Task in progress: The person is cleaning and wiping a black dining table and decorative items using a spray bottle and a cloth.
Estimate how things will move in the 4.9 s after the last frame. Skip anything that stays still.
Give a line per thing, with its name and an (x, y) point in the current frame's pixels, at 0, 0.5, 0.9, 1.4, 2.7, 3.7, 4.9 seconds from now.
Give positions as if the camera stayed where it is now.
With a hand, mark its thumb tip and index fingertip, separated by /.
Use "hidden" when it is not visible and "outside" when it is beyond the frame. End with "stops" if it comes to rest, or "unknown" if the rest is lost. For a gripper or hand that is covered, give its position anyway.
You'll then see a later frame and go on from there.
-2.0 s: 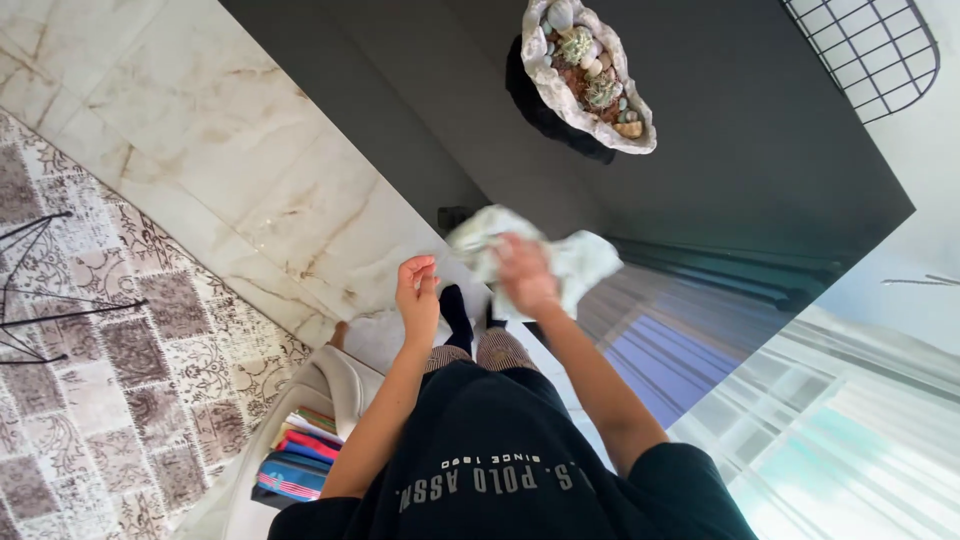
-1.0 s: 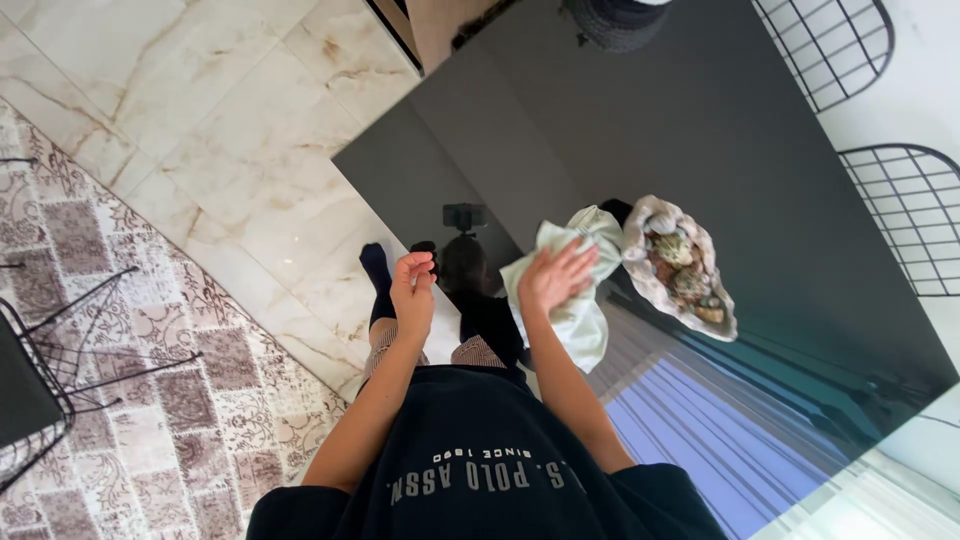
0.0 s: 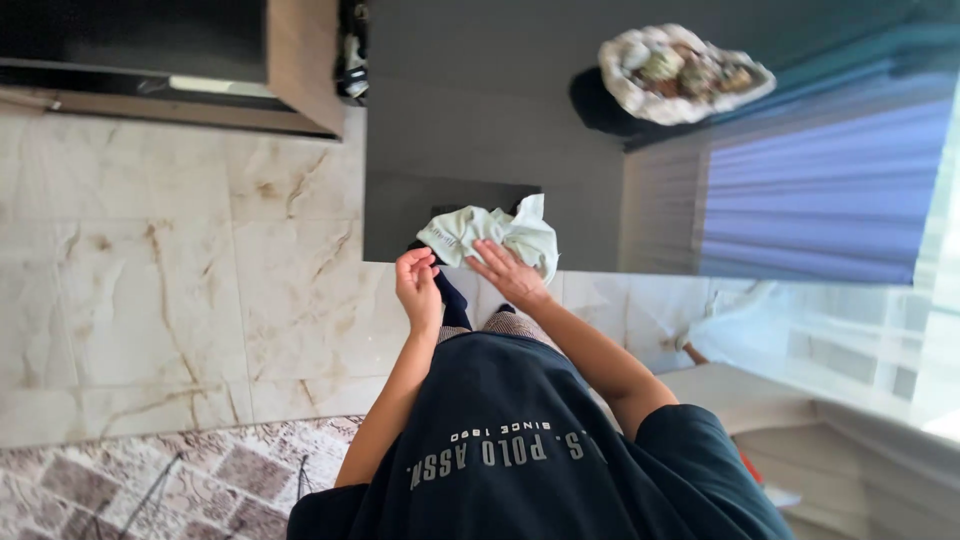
pale green cloth: (495, 239) (710, 271) (585, 349) (382, 403) (203, 421) (502, 519) (795, 443)
left hand: (425, 263)/(424, 251) (535, 306)/(541, 296) (584, 350)/(569, 323) (323, 433)/(332, 423) (110, 429)/(116, 418) (505, 493)/(515, 463) (799, 430)/(792, 433)
right hand: (499, 273)/(466, 253) (687, 291)/(690, 260) (625, 341)/(592, 339) (439, 382)/(427, 360) (182, 343)/(196, 333) outside (759, 464)/(772, 483)

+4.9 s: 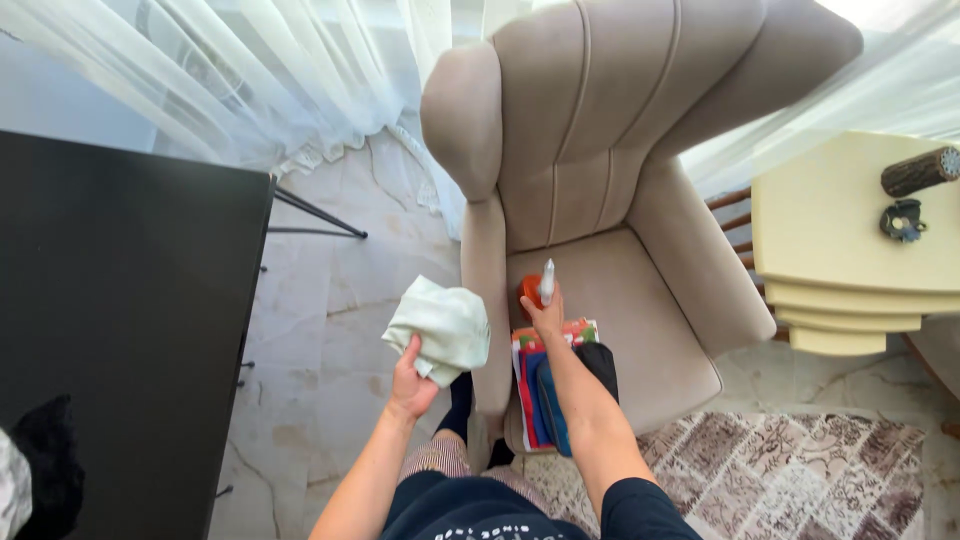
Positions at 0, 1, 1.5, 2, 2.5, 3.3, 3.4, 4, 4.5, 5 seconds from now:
pale green cloth: (441, 327) (444, 263) (459, 283) (450, 339) (474, 350) (252, 295) (243, 271) (76, 114) (22, 33) outside
orange spray bottle: (537, 288) (551, 377) (557, 353) (535, 289) (533, 281) stops
sheer white curtain: (307, 78) (307, 78) (307, 78) (307, 78) (307, 78) (307, 78) (307, 78) (307, 78) (307, 78) outside
left hand: (414, 335)/(434, 321) (429, 279)/(444, 259) (434, 284)/(462, 271) (427, 343)/(450, 325) (449, 365)/(467, 343) (214, 298)/(238, 284) (179, 277)/(207, 255) (25, 110)/(15, 107) (6, 37)/(7, 47) outside
right hand: (521, 296)/(552, 273) (500, 331)/(505, 324) (539, 320)/(543, 303) (530, 290)/(547, 275) (531, 311)/(508, 309) (261, 230)/(254, 240) (264, 206)/(235, 221) (90, 85)/(91, 100) (29, 4)/(66, 39) outside

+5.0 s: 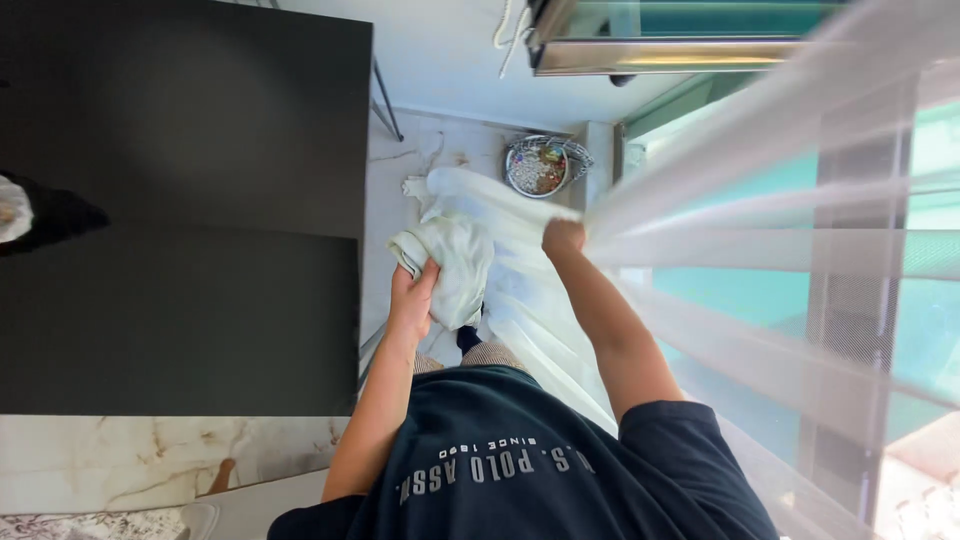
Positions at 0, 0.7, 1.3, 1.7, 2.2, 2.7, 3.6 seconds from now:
pale green cloth: (447, 266) (563, 223) (541, 183) (480, 163) (413, 219) (400, 226) (464, 382)
sheer white curtain: (630, 262) (701, 293) (470, 496) stops
left hand: (435, 256)/(431, 239) (550, 218)/(551, 200) (520, 187)/(498, 174) (454, 268)/(434, 256) (405, 281)/(393, 273) (418, 280)/(410, 275) (478, 411)/(469, 405)
right hand: (554, 243)/(559, 227) (749, 188)/(744, 184) (552, 181)/(535, 170) (488, 160)/(476, 161) (421, 210)/(405, 212) (406, 215)/(398, 222) (459, 380)/(449, 384)

